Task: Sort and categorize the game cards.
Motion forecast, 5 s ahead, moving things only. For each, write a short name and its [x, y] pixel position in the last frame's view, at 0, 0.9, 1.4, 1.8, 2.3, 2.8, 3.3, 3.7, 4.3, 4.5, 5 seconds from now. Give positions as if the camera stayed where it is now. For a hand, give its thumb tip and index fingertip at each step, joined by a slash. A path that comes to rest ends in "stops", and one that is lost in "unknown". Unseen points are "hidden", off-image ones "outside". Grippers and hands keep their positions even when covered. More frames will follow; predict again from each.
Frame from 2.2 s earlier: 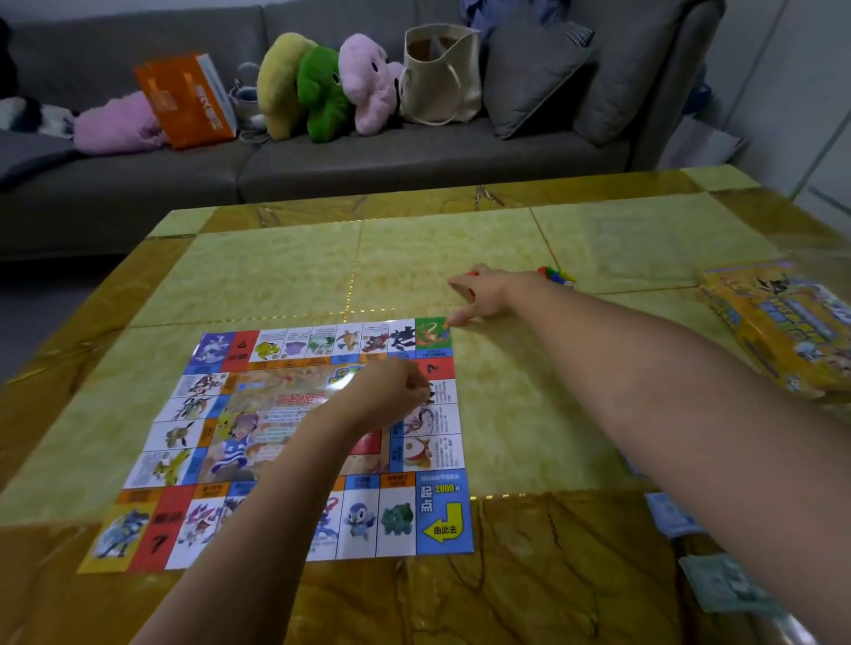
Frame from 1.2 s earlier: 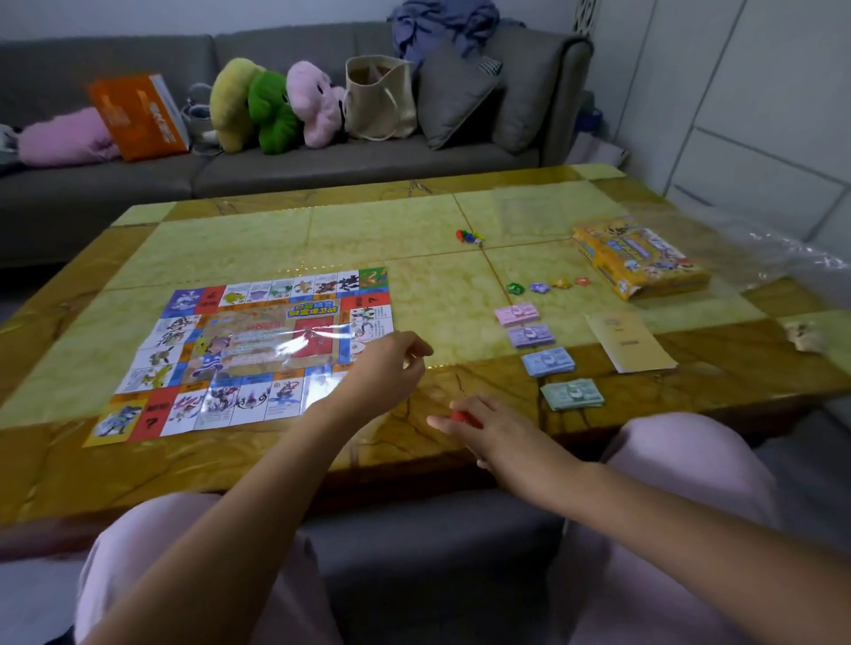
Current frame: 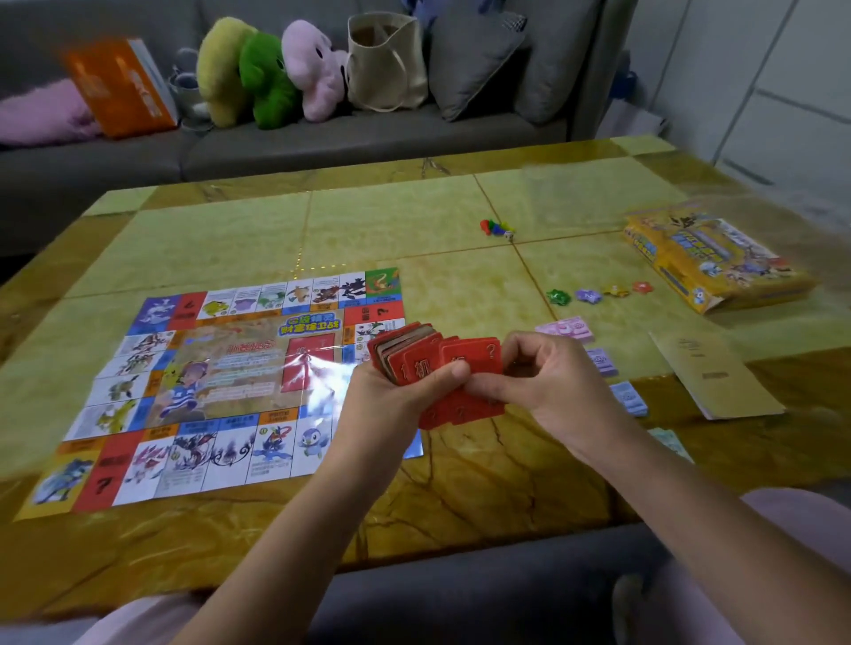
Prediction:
mixed deck of game cards: [436, 375] [443, 375] [438, 380] [437, 387] [435, 391] [443, 378] [441, 392] [414, 389] [412, 384] [424, 383] [429, 393]
stack of red chance cards: hidden hidden hidden hidden hidden hidden hidden [494, 406] [493, 367] stops
left hand: [468, 367]/[466, 348] [449, 368]/[451, 349] [452, 380]/[445, 352] [449, 380]/[448, 360] [454, 386]/[449, 370] [443, 386]/[438, 365] [462, 392]/[462, 376] [453, 396]/[449, 374] [413, 380]/[423, 371] [428, 389]/[438, 374] [451, 405]/[453, 380]
right hand: [466, 386]/[483, 376] [484, 367]/[488, 342] [482, 376]/[477, 355] [476, 387]/[465, 360] [476, 389]/[466, 363] [494, 373]/[487, 351] [478, 392]/[469, 373] [488, 387]/[479, 365] [496, 367]/[514, 319] [476, 350]/[475, 333] [479, 388]/[471, 376]

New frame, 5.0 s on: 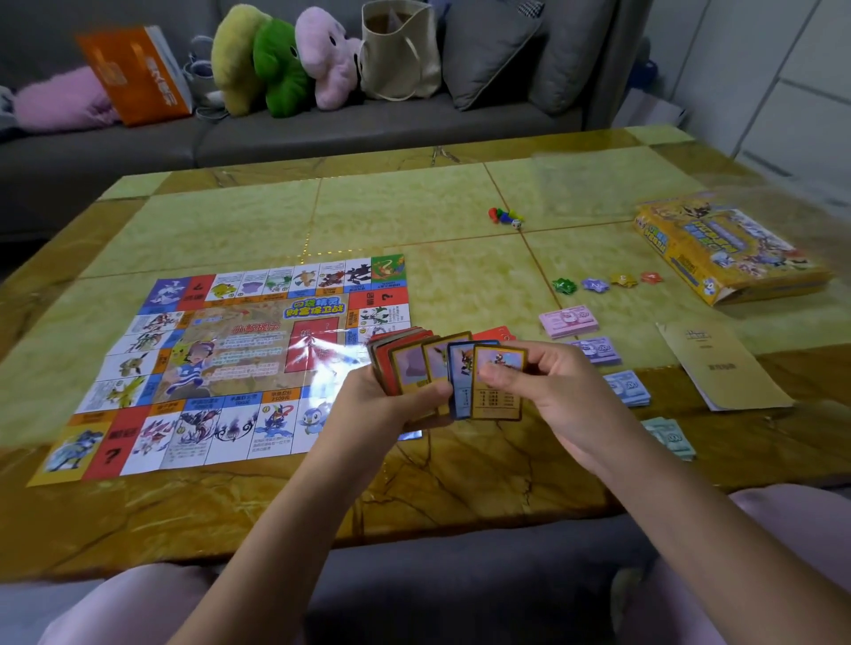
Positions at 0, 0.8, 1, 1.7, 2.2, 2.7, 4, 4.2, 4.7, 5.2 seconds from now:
mixed deck of game cards: [428, 374] [424, 374] [429, 370] [409, 373] [366, 355] [419, 378] [407, 365] [392, 358] [400, 360] [415, 366]
stack of blue and yellow character cards: [489, 382] [478, 387] [488, 377] [483, 383] [458, 433] [466, 438] stops
left hand: [449, 386]/[452, 362] [456, 379]/[457, 358] [443, 377]/[459, 356] [440, 381]/[439, 366] [369, 355]/[390, 334] [453, 395]/[451, 370] [407, 351]/[421, 354] [384, 349]/[403, 337] [396, 357]/[406, 344] [426, 372]/[429, 355]
right hand: [478, 370]/[470, 358] [471, 373]/[459, 372] [483, 364]/[472, 363] [479, 369]/[477, 339] [452, 412]/[455, 372] [452, 401]/[455, 372] [495, 343]/[492, 319] [511, 327]/[511, 300] [466, 361]/[504, 316] [463, 338]/[458, 338]

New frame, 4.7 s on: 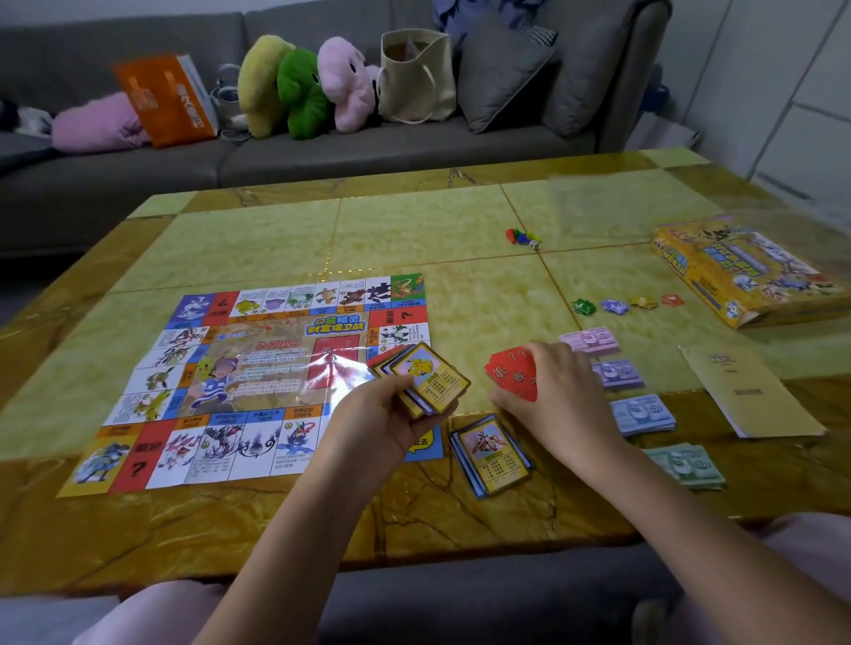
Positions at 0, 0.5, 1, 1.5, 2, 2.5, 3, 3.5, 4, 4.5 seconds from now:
mixed deck of game cards: [423, 379] [439, 387] [443, 390] [434, 383] [437, 382] [438, 380] [428, 388] [433, 383] [431, 386] [429, 399]
stack of red chance cards: [512, 372] [518, 367] [527, 361] stops
left hand: [420, 376]/[429, 363] [450, 393]/[453, 376] [456, 385]/[476, 379] [459, 384]/[451, 368] [441, 375]/[456, 366] [443, 374]/[449, 368] [466, 392]/[461, 380] [437, 377]/[440, 360] [441, 383]/[442, 370] [434, 396]/[442, 388]
right hand: [488, 382]/[525, 337] [487, 359]/[482, 359] [498, 390]/[491, 377] [511, 378]/[513, 360] [505, 386]/[500, 380] [515, 377]/[514, 373] [503, 396]/[489, 385] [539, 379]/[528, 369] [522, 405]/[520, 373] [482, 431]/[497, 398]

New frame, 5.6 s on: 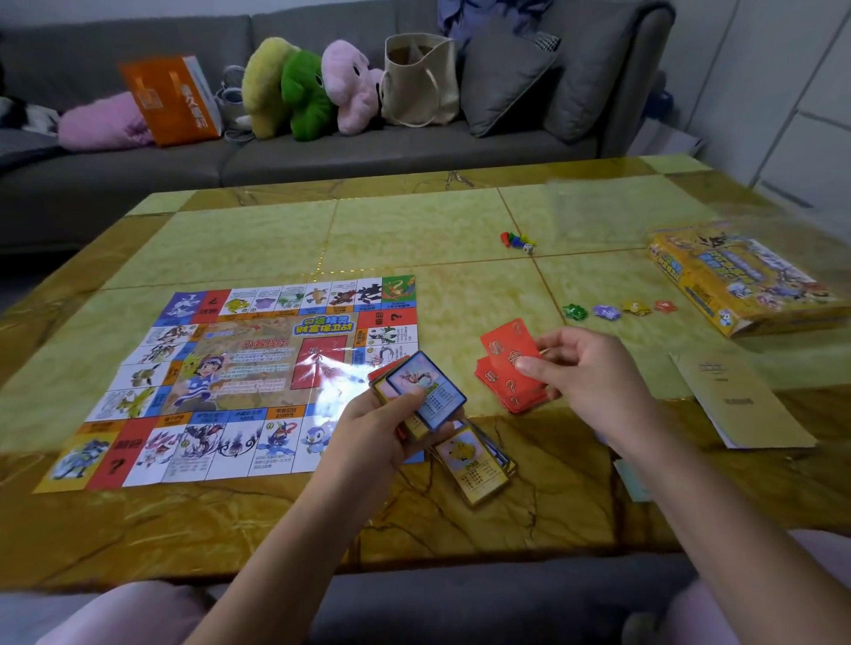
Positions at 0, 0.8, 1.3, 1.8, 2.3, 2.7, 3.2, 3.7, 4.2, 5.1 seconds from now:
mixed deck of game cards: [420, 391] [421, 391] [414, 390] [422, 398] [436, 406] [418, 401] [408, 404] [421, 410] [433, 409] [428, 409]
stack of red chance cards: [511, 388] [507, 381] [501, 380] [502, 373] [497, 365] stops
left hand: [423, 387]/[432, 378] [434, 391]/[434, 378] [427, 388]/[425, 376] [436, 392]/[436, 382] [446, 388]/[470, 393] [418, 390]/[434, 384] [445, 403]/[446, 389] [452, 412]/[447, 389] [448, 416]/[451, 399] [446, 402]/[453, 396]
right hand: [517, 358]/[524, 348] [493, 382]/[505, 359] [527, 422]/[534, 416] [488, 387]/[518, 408] [485, 394]/[483, 401] [489, 399]/[481, 396] [480, 400]/[468, 393] [470, 423]/[467, 395] [480, 420]/[471, 397] [481, 414]/[472, 397]

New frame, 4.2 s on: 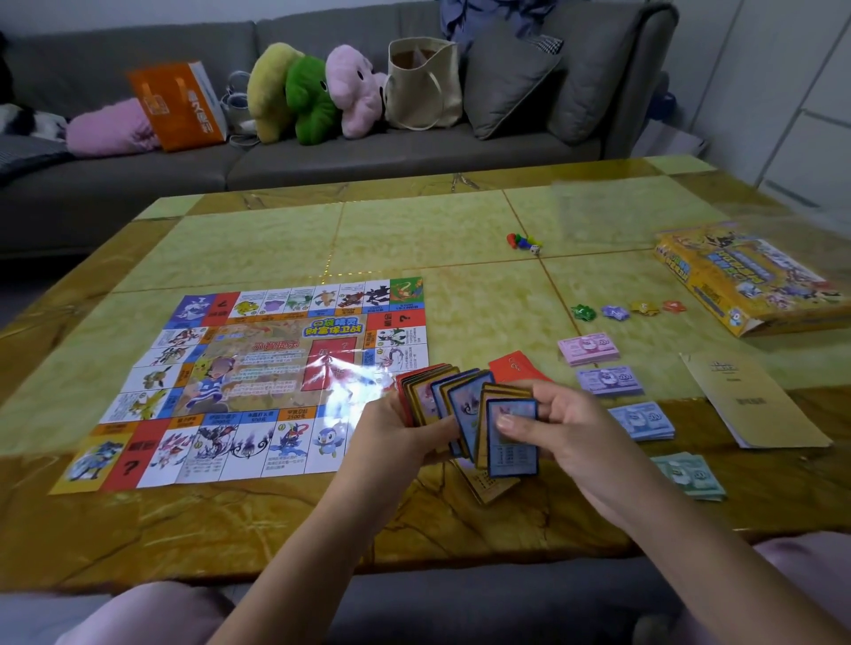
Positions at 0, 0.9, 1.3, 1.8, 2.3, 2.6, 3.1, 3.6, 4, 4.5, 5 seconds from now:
mixed deck of game cards: [445, 410] [441, 410] [443, 409] [440, 397] [417, 402] [395, 388] [406, 386] [464, 403] [466, 410] [462, 401] [467, 398]
stack of blue and yellow character cards: [488, 484] [488, 484] [488, 484] [488, 484] [488, 484] [488, 484] [474, 458] [493, 471] stops
left hand: [461, 417]/[464, 400] [460, 402]/[466, 396] [461, 407]/[463, 395] [442, 389]/[461, 393] [450, 412]/[449, 400] [402, 375]/[424, 369] [405, 378]/[427, 370] [442, 383]/[470, 386] [476, 416]/[474, 395] [478, 425]/[472, 394] [463, 401]/[466, 389]
right hand: [493, 421]/[483, 397] [494, 414]/[485, 398] [497, 414]/[485, 400] [504, 401]/[492, 388] [501, 409]/[492, 397] [509, 397]/[510, 359] [459, 440]/[475, 397] [487, 403]/[488, 390] [494, 409]/[494, 388] [489, 406]/[499, 381] [497, 397]/[509, 380]

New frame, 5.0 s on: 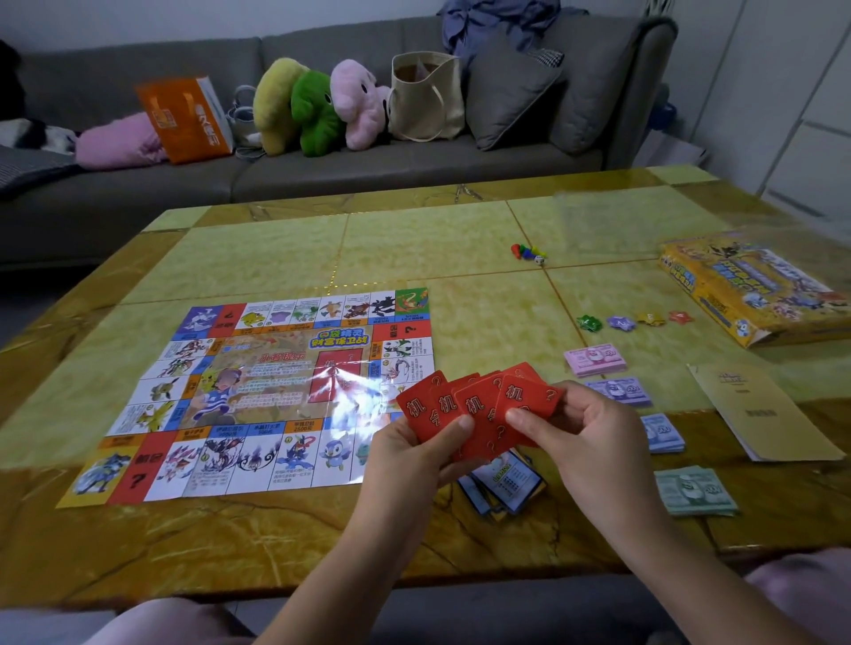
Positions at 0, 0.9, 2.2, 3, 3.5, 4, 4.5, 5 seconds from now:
mixed deck of game cards: [475, 411] [486, 409] [498, 408] [520, 387] hidden hidden hidden hidden
stack of red chance cards: [521, 371] hidden hidden [519, 391] [510, 395] [509, 397] [526, 370] [497, 368]
left hand: [471, 414]/[474, 402] [480, 420]/[484, 404] [492, 431]/[494, 411] [499, 457]/[481, 406] [475, 439]/[463, 404] [476, 423]/[469, 386] [485, 391]/[475, 365] [475, 370]/[483, 371]
right hand: [505, 411]/[517, 393] [514, 401]/[520, 380] [532, 397]/[520, 381] [526, 387]/[525, 344] [501, 410]/[525, 370] [528, 407]/[536, 372] [518, 372]/[515, 349] [502, 390]/[528, 342]

